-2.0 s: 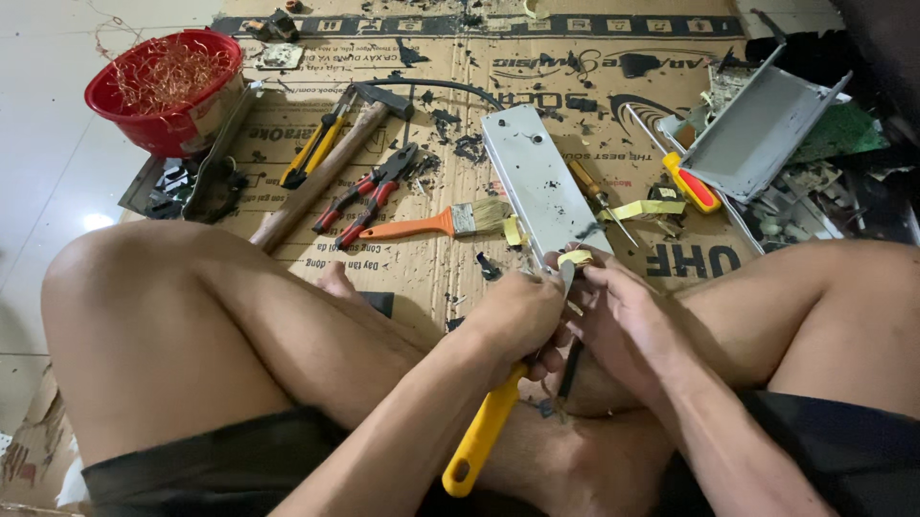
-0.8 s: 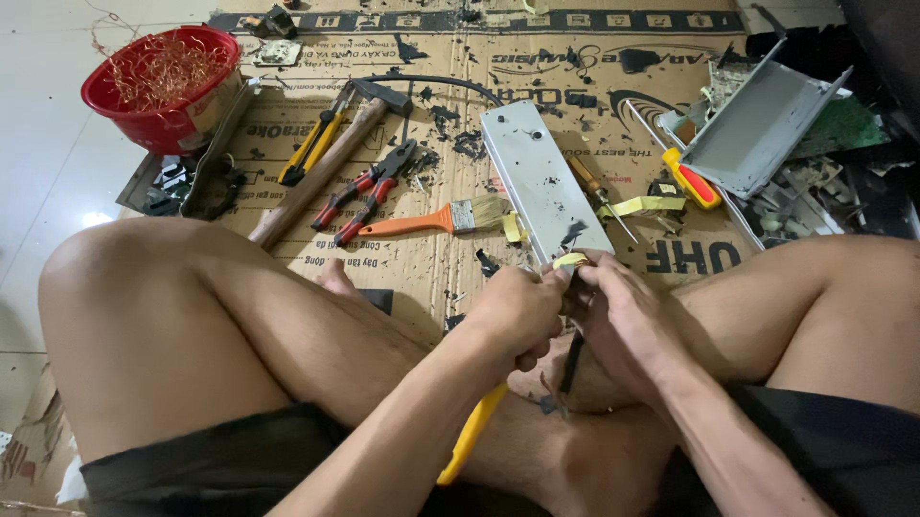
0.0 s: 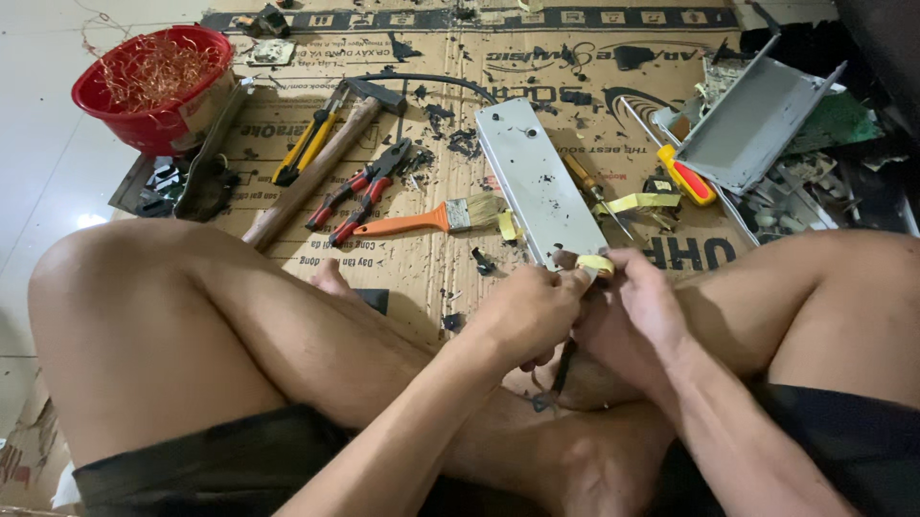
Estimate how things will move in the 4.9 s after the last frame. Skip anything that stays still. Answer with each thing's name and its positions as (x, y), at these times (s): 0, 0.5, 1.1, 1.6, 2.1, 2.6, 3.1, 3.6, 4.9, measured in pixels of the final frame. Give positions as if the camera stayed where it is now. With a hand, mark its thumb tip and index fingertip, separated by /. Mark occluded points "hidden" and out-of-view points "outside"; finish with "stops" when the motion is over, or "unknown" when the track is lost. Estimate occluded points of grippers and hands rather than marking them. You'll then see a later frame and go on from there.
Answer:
yellow-handled knife: (519, 376) (532, 380) (533, 389) (528, 403) (537, 397) (548, 390) (558, 392) (556, 411) (481, 260)
left hand: (587, 275)/(580, 326) (585, 272)/(596, 307) (581, 277)/(588, 310) (591, 281)/(596, 347) (604, 278)/(599, 327) (583, 276)/(587, 304) (600, 288)/(589, 306) (594, 302)/(556, 330) (397, 205)/(392, 215)
right hand: (598, 268)/(579, 266) (618, 249)/(585, 267) (599, 246)/(570, 273) (611, 255)/(586, 268) (605, 237)/(580, 261) (600, 240)/(583, 286) (594, 262)/(611, 291) (583, 274)/(600, 281) (597, 236)/(566, 240)

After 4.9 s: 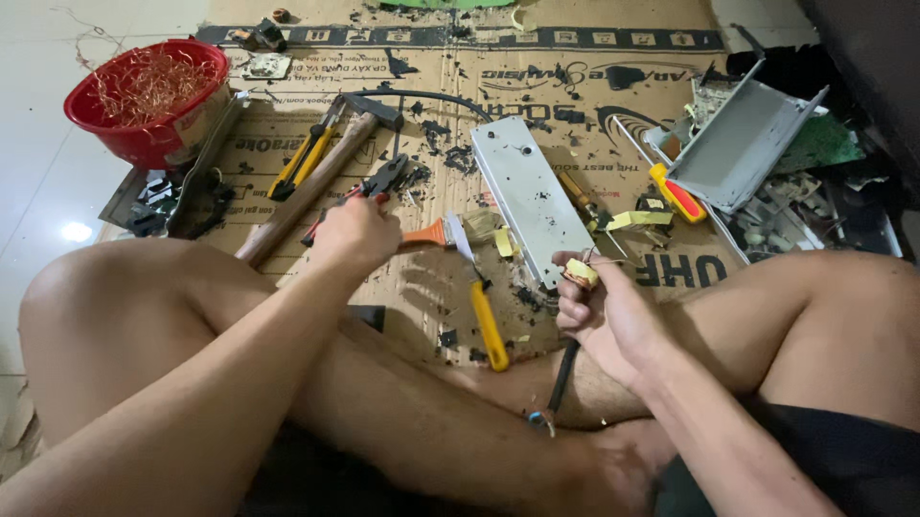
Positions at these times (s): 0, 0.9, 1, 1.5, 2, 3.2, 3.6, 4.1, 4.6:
small yellow-taped transformer: (579, 274) (569, 272) (577, 267) (589, 266) (601, 267) (592, 285) (589, 289) (573, 288) (558, 288)
yellow and black utility cutter: (306, 154) (307, 144) (303, 131) (490, 279) (544, 358) (527, 406) (519, 405) (456, 379) (434, 387)
left hand: (391, 223)/(385, 232) (334, 166)/(304, 196) (301, 156)/(298, 180) (476, 363)/(506, 334) (527, 347)/(519, 396) (612, 333)/(606, 345) (590, 303)/(593, 353) (561, 303)/(559, 347) (528, 312)/(515, 331)
right hand: (590, 256)/(559, 259) (579, 259)/(547, 263) (590, 258)/(556, 262) (608, 250)/(575, 265) (622, 253)/(585, 264) (599, 269)/(573, 284) (590, 271)/(560, 296) (577, 265)/(548, 290) (566, 266)/(550, 299)

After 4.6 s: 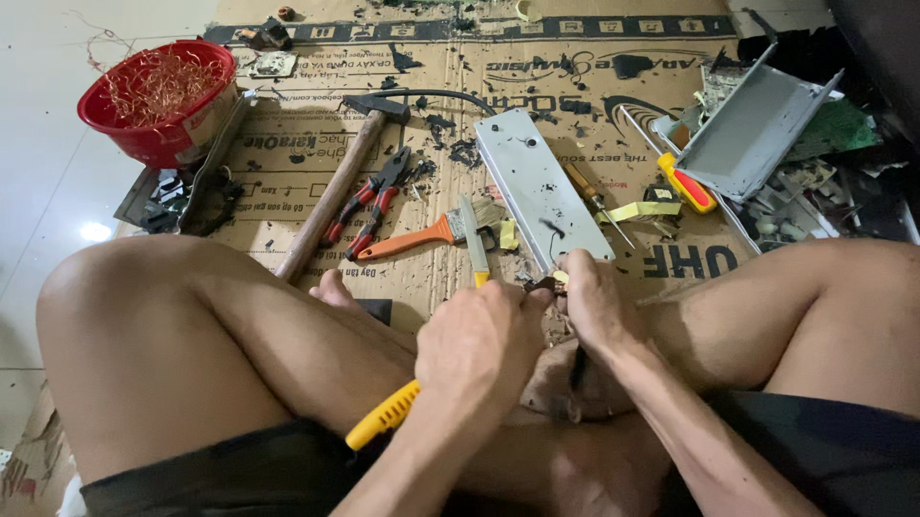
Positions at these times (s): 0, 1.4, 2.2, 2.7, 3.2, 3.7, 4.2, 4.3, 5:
small yellow-taped transformer: (561, 280) (585, 271) (587, 266) (581, 269) (604, 253) (592, 256) (594, 255) (595, 254) (589, 264)
yellow and black utility cutter: (431, 376) (431, 270) (431, 270) (429, 261) (515, 327) (518, 353) (523, 347) (525, 345) (447, 326)
left hand: (526, 302)/(514, 321) (570, 277)/(573, 273) (563, 263)/(562, 272) (471, 277)/(416, 259) (556, 295)/(532, 319) (553, 312)/(529, 330) (566, 312)/(529, 317) (566, 311)/(530, 315) (486, 265)/(470, 278)
right hand: (569, 258)/(553, 291) (598, 243)/(554, 267) (597, 245)/(555, 258) (607, 261)/(567, 262) (623, 243)/(597, 249) (613, 243)/(582, 255) (611, 245)/(575, 256) (614, 245)/(578, 256) (603, 248)/(576, 263)

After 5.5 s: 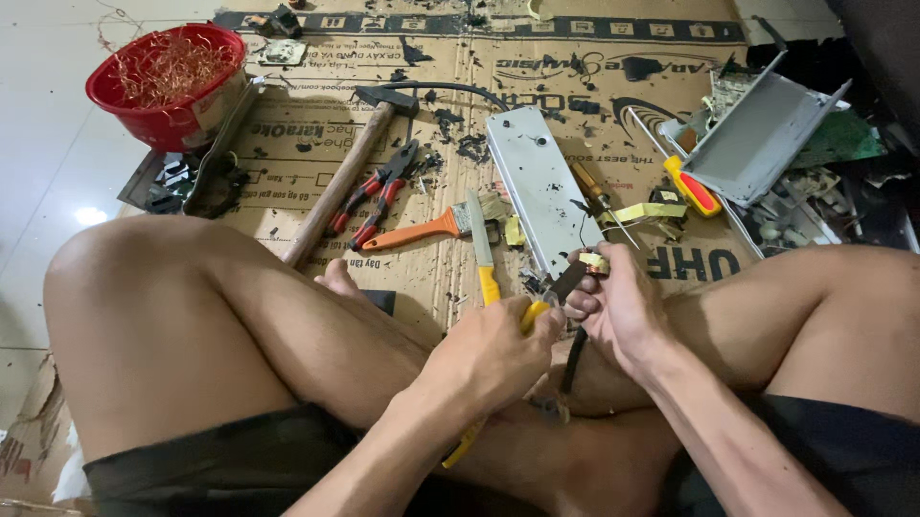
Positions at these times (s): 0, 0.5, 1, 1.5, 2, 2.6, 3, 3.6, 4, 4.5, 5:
small yellow-taped transformer: (594, 263) (600, 266) (609, 270) (608, 269) (605, 271) (592, 274) (576, 267) (577, 268) (580, 266) (583, 271) (583, 275)
yellow and black utility cutter: (512, 352) (529, 375) (536, 372) (538, 372) (521, 359) (426, 274) (436, 241) stops
left hand: (556, 313)/(540, 337) (572, 305)/(568, 349) (584, 308)/(575, 357) (583, 308)/(575, 356) (565, 313)/(555, 336) (445, 239)/(428, 239) (561, 267)/(559, 259) (557, 274)/(550, 271) (540, 272)/(545, 264) (567, 272)/(566, 270) (574, 277)/(568, 274)
right hand: (608, 249)/(578, 259) (615, 253)/(579, 255) (622, 261)/(587, 259) (618, 262)/(587, 259) (613, 256)/(579, 264) (600, 260)/(571, 262) (593, 247)/(569, 269) (583, 241)/(576, 283) (593, 239)/(578, 281) (595, 240)/(554, 270) (586, 250)/(569, 273)

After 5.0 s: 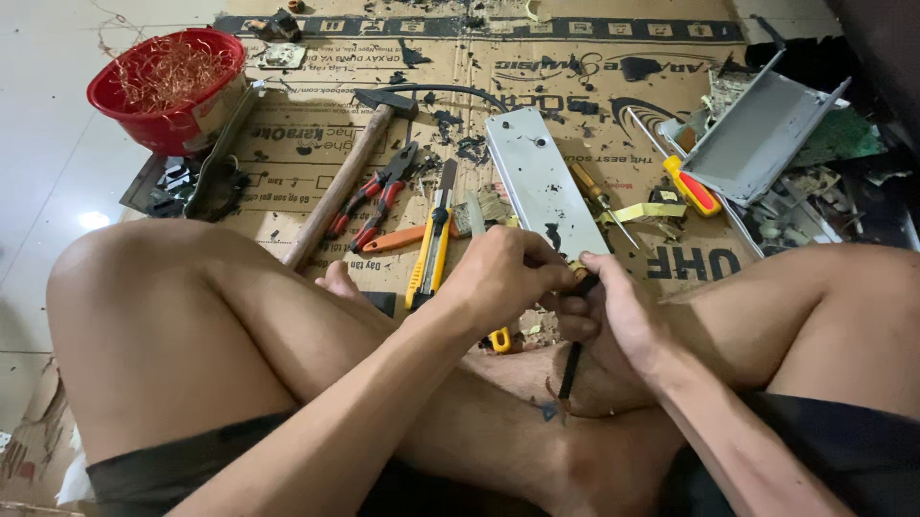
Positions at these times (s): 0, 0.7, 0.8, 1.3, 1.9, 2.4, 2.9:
small yellow-taped transformer: (579, 274) (577, 268) (584, 268) (569, 266) (594, 242) stops
yellow and black utility cutter: (433, 243) (433, 243) (433, 243) (433, 243) (454, 241) (509, 298) (511, 305)
left hand: (571, 277)/(564, 274) (558, 272)/(552, 278) (565, 277)/(554, 274) (536, 263)/(530, 272) (470, 250)/(456, 238) (528, 276)/(514, 299) (528, 288)/(521, 319)
right hand: (582, 250)/(566, 273) (583, 255)/(561, 265) (588, 254)/(558, 261) (592, 251)/(566, 267) (609, 230)/(584, 242) (610, 251)/(594, 256) (596, 252)/(587, 246)

